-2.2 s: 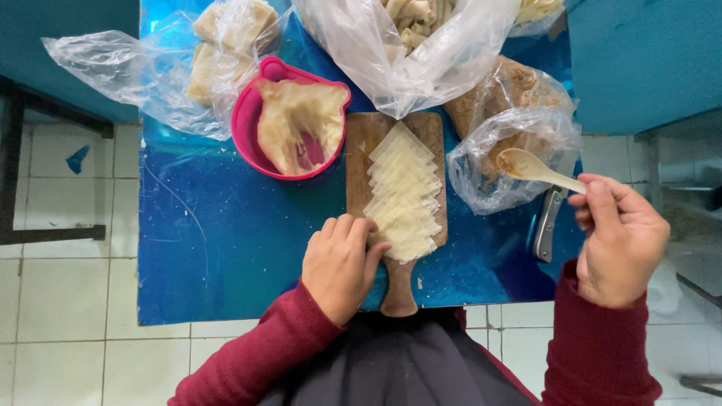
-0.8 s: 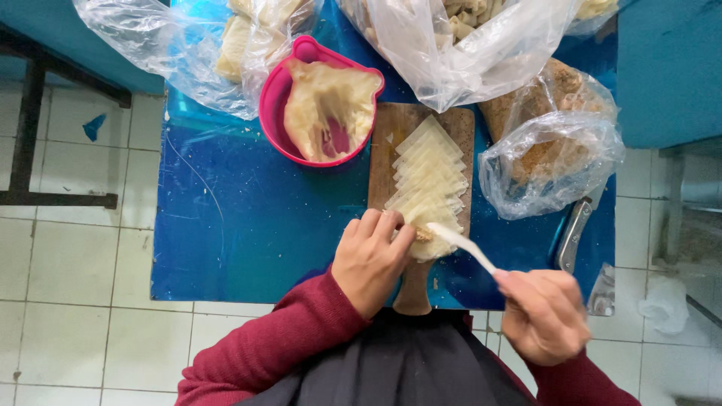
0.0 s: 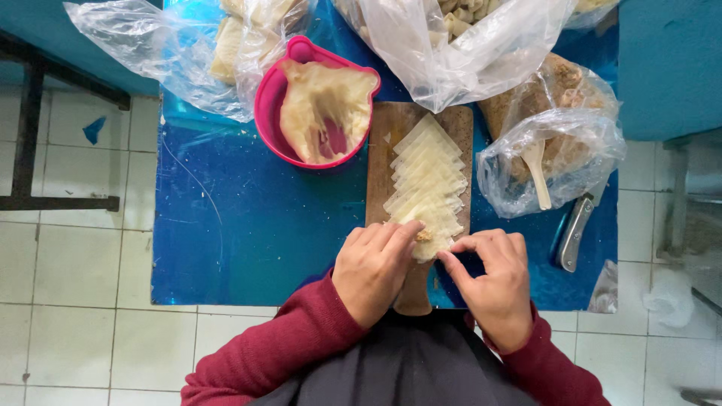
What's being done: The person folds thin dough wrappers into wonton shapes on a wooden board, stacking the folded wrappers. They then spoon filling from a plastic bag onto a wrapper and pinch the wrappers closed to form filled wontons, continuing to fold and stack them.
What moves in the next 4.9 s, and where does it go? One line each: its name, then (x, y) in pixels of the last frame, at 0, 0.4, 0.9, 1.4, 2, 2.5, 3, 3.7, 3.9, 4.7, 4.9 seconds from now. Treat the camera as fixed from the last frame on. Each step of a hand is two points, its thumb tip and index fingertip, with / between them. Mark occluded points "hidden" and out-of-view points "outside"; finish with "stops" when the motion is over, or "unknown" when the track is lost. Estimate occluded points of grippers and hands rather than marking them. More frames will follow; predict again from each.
left hand: (412, 248)/(419, 223) (410, 251)/(427, 221) (402, 253)/(416, 229) (402, 252)/(416, 231) (397, 254)/(412, 232) (398, 264)/(414, 239) (399, 263)/(415, 237) (404, 241)/(407, 237) (409, 228)/(403, 230) (417, 227)/(411, 231) (419, 236)/(413, 234)
right hand: (445, 254)/(456, 248) (446, 254)/(454, 251) (446, 250)/(453, 239) (435, 253)/(444, 242) (425, 244)/(435, 231) (442, 253)/(444, 243) (438, 261)/(432, 245) (432, 248)/(436, 238) (424, 256)/(423, 238) (433, 262)/(437, 245) (433, 247)/(439, 236)

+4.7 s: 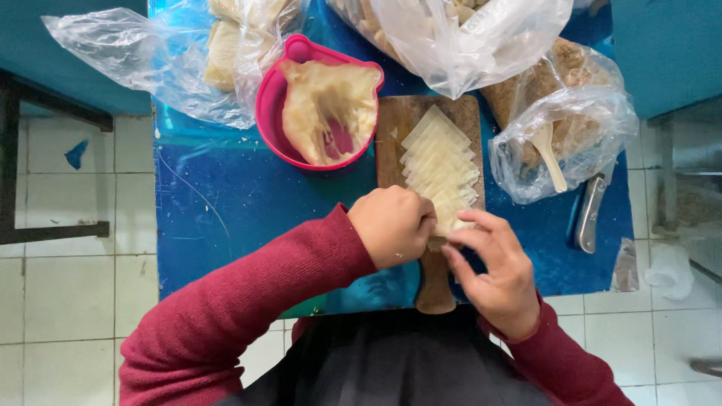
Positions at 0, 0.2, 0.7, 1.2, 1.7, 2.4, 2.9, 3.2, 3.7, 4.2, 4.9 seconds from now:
thin dough wrapper: (442, 235) (439, 237) (439, 234) (436, 232) (435, 235) (436, 224) (435, 227) (434, 225) (434, 223) stops
left hand: (428, 222)/(422, 227) (431, 230)/(424, 229) (426, 229)/(430, 205) (425, 231)/(428, 207) (408, 240)/(422, 230) (413, 225)/(420, 217) (418, 233)/(417, 225) (421, 230)/(418, 223) (407, 228)/(418, 222) (406, 229)/(416, 221) (411, 225)/(420, 215)
right hand: (448, 256)/(450, 238) (445, 240)/(451, 229) (438, 234)/(450, 226) (439, 237)/(437, 216) (449, 241)/(443, 229) (448, 227)/(450, 220) (445, 240)/(440, 222) (446, 229)/(443, 222) (449, 230)/(442, 218) (434, 238)/(437, 218) (444, 221)/(446, 214)

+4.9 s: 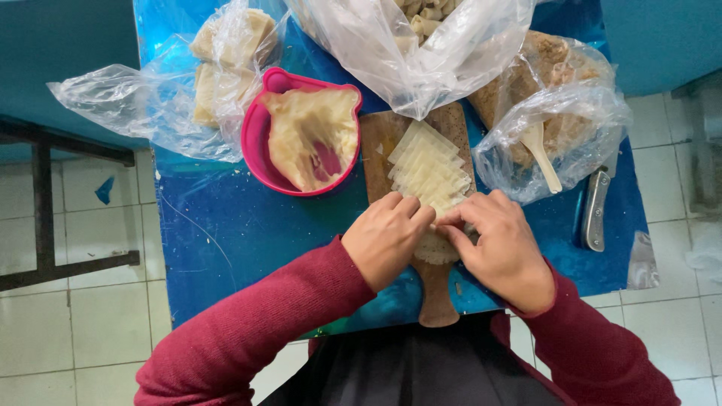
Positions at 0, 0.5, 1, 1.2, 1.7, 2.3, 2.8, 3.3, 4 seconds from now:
cream plastic spoon: (541, 157) (541, 157) (541, 157) (541, 157) (541, 157) (541, 157) (532, 152) (544, 110) (565, 128)
thin dough wrapper: (434, 227) (436, 225) (439, 217) (435, 218) (433, 210) (462, 219) hidden hidden hidden
left hand: (412, 236)/(419, 225) (412, 234)/(420, 225) (412, 232)/(420, 220) (411, 231)/(417, 221) (412, 228)/(424, 202) (434, 235)/(455, 216) outside unknown
right hand: (445, 230)/(445, 223) (447, 234)/(441, 224) (449, 224)/(441, 215) (448, 229)/(440, 217) (453, 225)/(437, 205) (477, 219)/(477, 199) (527, 179)/(546, 161) (551, 115)/(548, 102) (620, 111)/(601, 113)

